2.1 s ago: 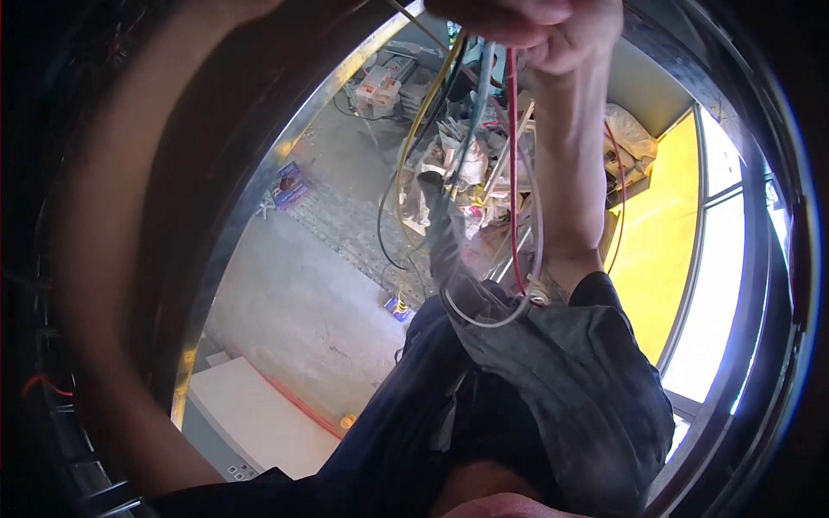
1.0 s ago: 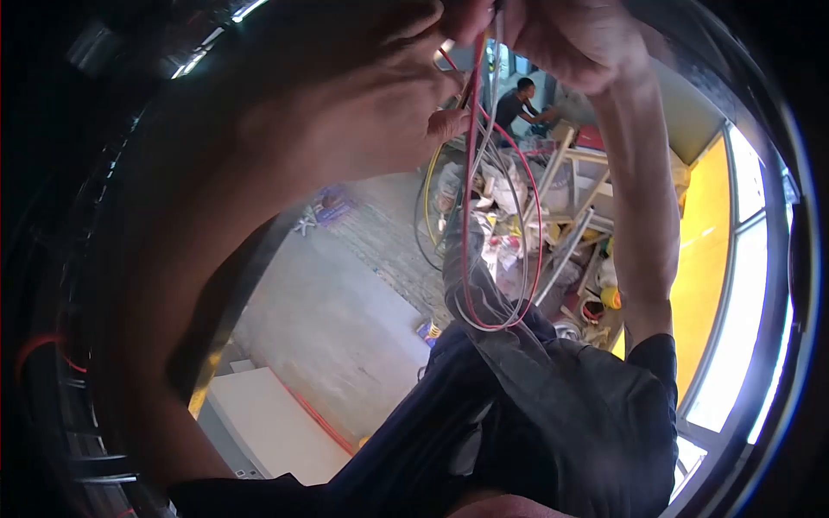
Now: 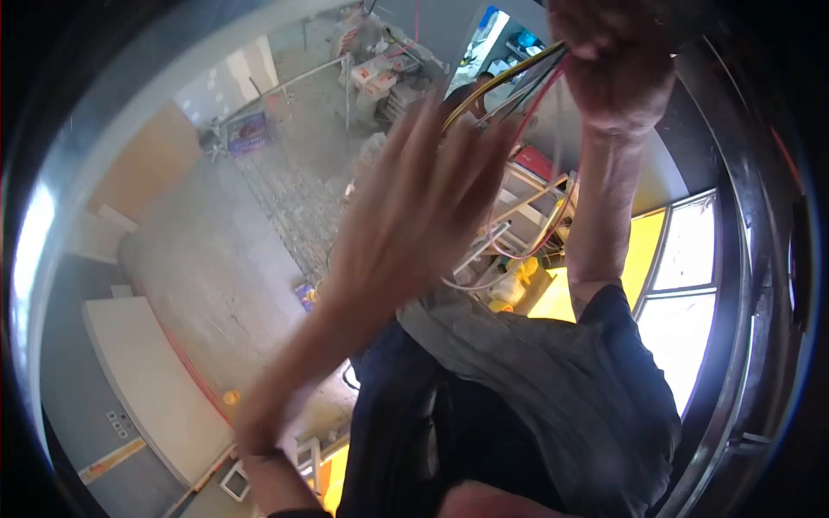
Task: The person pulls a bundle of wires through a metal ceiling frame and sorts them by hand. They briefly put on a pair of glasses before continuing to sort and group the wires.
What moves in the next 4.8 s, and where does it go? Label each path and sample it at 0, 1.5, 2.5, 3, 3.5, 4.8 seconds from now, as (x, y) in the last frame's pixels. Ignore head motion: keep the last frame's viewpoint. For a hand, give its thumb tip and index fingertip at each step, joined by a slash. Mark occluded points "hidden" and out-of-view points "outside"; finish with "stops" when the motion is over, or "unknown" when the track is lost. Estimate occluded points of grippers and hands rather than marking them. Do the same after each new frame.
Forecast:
bundle of colored wires: (518, 91) outside outside outside (592, 76) hidden
right hand: outside (695, 11)/outside unknown

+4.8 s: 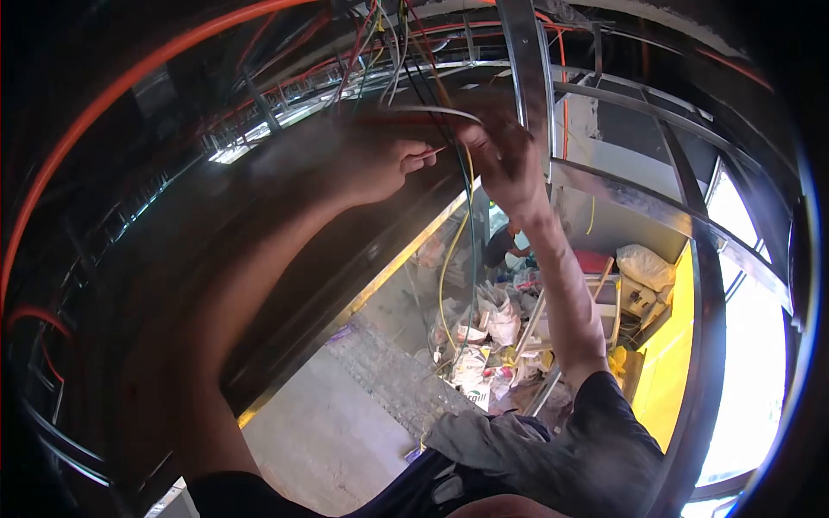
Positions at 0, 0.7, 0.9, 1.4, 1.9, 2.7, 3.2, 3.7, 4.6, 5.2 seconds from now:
bundle of colored wires: (456, 149) (449, 187) (448, 189) (439, 191) (426, 180) (446, 175) (451, 166) (436, 143) (454, 159) (450, 172)
left hand: (419, 167)/(429, 158) (395, 205)/(398, 203) (400, 205)/(403, 206) (420, 206)/(442, 180) (398, 234)/(396, 227) (453, 124)/(476, 140) (446, 110)/(466, 133) (440, 62)/(450, 73) (377, 165)/(351, 176) (452, 204)/(437, 209)
right hand: (477, 125)/(471, 108) (483, 213)/(506, 167) (492, 200)/(504, 165) (533, 214)/(515, 196) (520, 194)/(481, 187) (514, 241)/(476, 255) (491, 243)/(452, 253) (463, 181)/(451, 169) (457, 95)/(443, 108) (450, 81)/(439, 93)

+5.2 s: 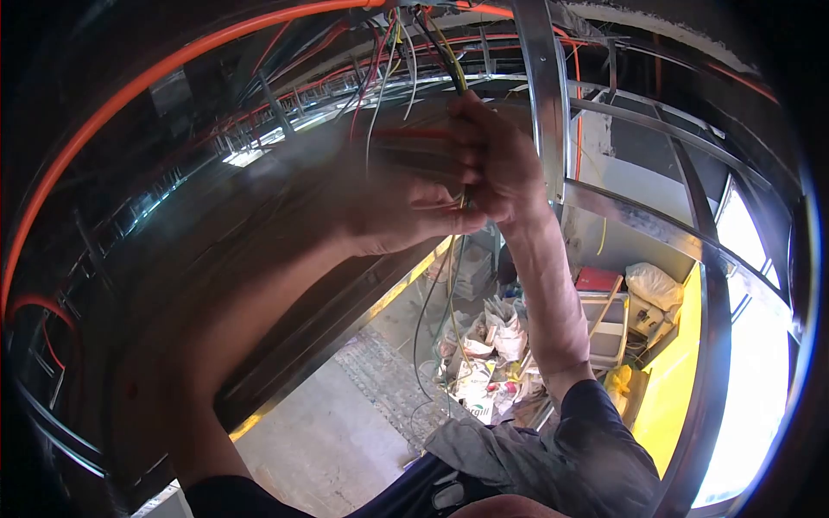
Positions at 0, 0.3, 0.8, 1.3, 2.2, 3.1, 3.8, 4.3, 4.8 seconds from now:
bundle of colored wires: (465, 194) (443, 160) (435, 157) (453, 163) (455, 132) (470, 153) (470, 131) (468, 143) (450, 127)
left hand: (466, 226)/(451, 230) (457, 203)/(444, 206) (433, 91)/(443, 115) (458, 117)/(458, 130) (424, 67)/(430, 104) (381, 81)/(397, 72) (396, 47)/(405, 34) (391, 70)/(408, 54) (412, 87)/(393, 65)
right hand: (468, 101)/(458, 113) (442, 89)/(430, 100) (411, 34)/(413, 43) (433, 53)/(422, 60) (417, 18)/(408, 22) (449, 66)/(435, 68) (433, 43)/(427, 55) (440, 43)/(427, 51) (418, 21)/(412, 27)

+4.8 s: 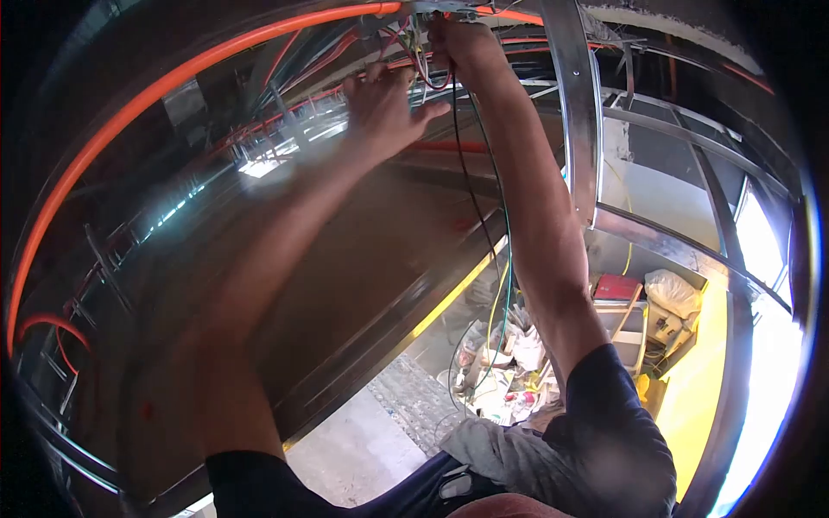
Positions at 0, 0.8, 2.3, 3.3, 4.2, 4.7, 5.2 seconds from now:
bundle of colored wires: (473, 142) (468, 123) (469, 127) (466, 130) (494, 158) (497, 170) (500, 183)
left hand: (431, 101)/(410, 77) (380, 87)/(380, 79) (377, 97)/(375, 100) (437, 112)/(436, 103) (415, 94)/(424, 76) unknown
right hand: (434, 28)/(428, 34) (430, 26)/(421, 34) (446, 24)/(427, 28) (430, 47)/(441, 38) (414, 47)/(430, 44) unknown

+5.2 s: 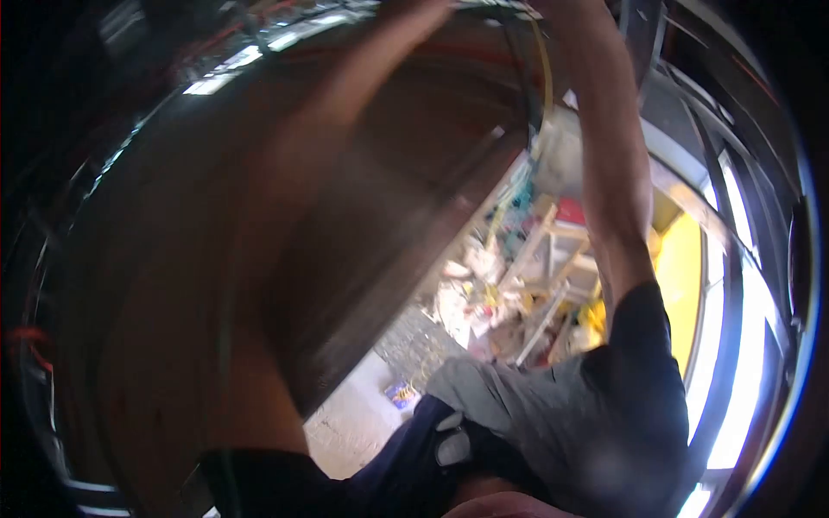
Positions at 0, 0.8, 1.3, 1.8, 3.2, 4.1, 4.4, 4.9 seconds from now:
bundle of colored wires: (534, 91) (492, 21) outside outside outside (495, 5) (504, 16) outside
right hand: outside outside (464, 16)/outside (429, 27)/outside outside (714, 411)/(741, 433) (764, 390)/(728, 398) (575, 101)/(569, 65)

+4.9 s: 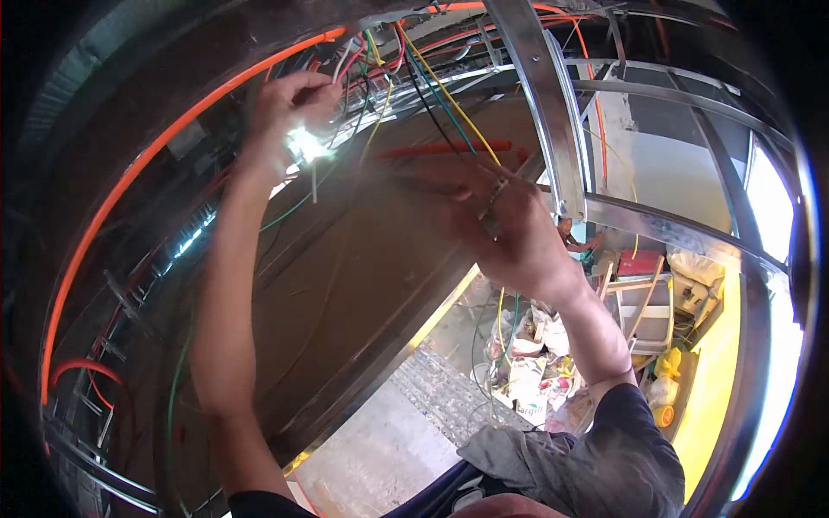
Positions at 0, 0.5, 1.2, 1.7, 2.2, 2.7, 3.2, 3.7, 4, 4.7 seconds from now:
bundle of colored wires: (434, 104) (512, 264) stops
left hand: (341, 87)/(339, 90) (338, 99)/(343, 93) (146, 204)/(185, 183) (126, 263)/(170, 247) (303, 460)/(304, 420) (301, 469)/(269, 421) (282, 479)/(258, 450) (261, 457)/(253, 452) (254, 460)/(253, 459) (257, 469)/(243, 461)
right hand: (457, 215)/(436, 188) (416, 338)/(409, 299) (430, 347)/(418, 320) (421, 346)/(417, 317) (429, 357)/(427, 329) (422, 357)/(421, 326) (408, 362)/(402, 331) (408, 351)/(409, 333) (402, 362)/(389, 333) (408, 363)/(396, 332)

